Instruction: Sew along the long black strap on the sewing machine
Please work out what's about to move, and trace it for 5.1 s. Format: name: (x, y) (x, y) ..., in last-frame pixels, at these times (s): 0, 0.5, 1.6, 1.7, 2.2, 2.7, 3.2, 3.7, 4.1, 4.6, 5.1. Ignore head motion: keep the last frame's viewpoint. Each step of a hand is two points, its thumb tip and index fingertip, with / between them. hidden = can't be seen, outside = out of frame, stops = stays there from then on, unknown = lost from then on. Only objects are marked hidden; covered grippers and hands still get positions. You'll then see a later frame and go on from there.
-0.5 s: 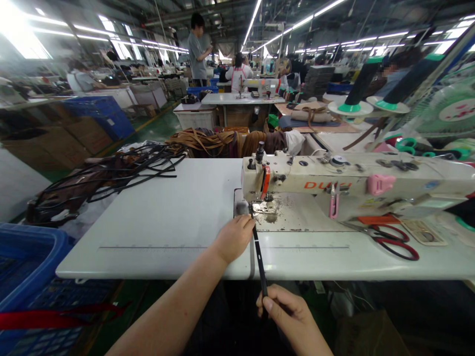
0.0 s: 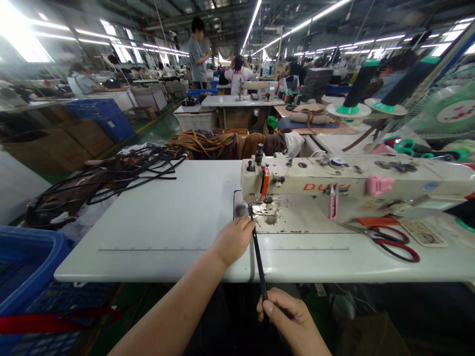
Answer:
long black strap: (259, 259) (259, 260) (259, 258) (259, 258) (259, 258) (258, 258) (259, 258) (260, 250) (258, 248) (259, 254) (259, 254)
right hand: (261, 298)/(261, 319) (261, 304)/(261, 322) (262, 290)/(256, 300) (262, 290)/(256, 302) (261, 294)/(258, 312) (261, 294)/(259, 314) (257, 298)/(258, 303) (259, 277)/(255, 274) (255, 259)/(250, 269) (260, 276)/(258, 301) (259, 283)/(259, 308)

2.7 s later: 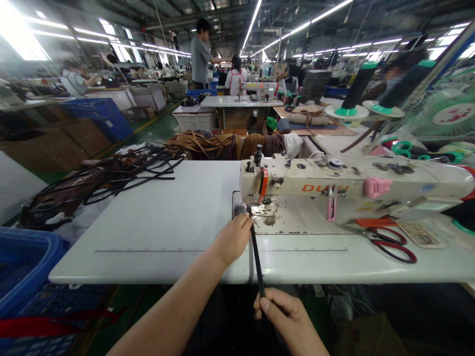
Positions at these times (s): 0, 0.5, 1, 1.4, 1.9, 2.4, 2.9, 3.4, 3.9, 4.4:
long black strap: (257, 259) (258, 259) (258, 251) (256, 249) (258, 256) (257, 255) (256, 256) (256, 255) (259, 253) (245, 254)
left hand: (249, 229)/(255, 224) (251, 231)/(253, 232) (250, 230)/(253, 232) (251, 231)/(253, 233) (251, 231)/(253, 232) (250, 230)/(256, 225) (249, 230)/(256, 225) (251, 230)/(255, 227) (255, 232)/(259, 228) (242, 236)/(251, 227)
right hand: (259, 296)/(257, 316) (255, 299)/(256, 305) (257, 278)/(253, 275) (253, 261)/(248, 270) (258, 277)/(256, 303) (258, 284)/(257, 310) (255, 285)/(255, 310) (253, 285)/(255, 309) unknown

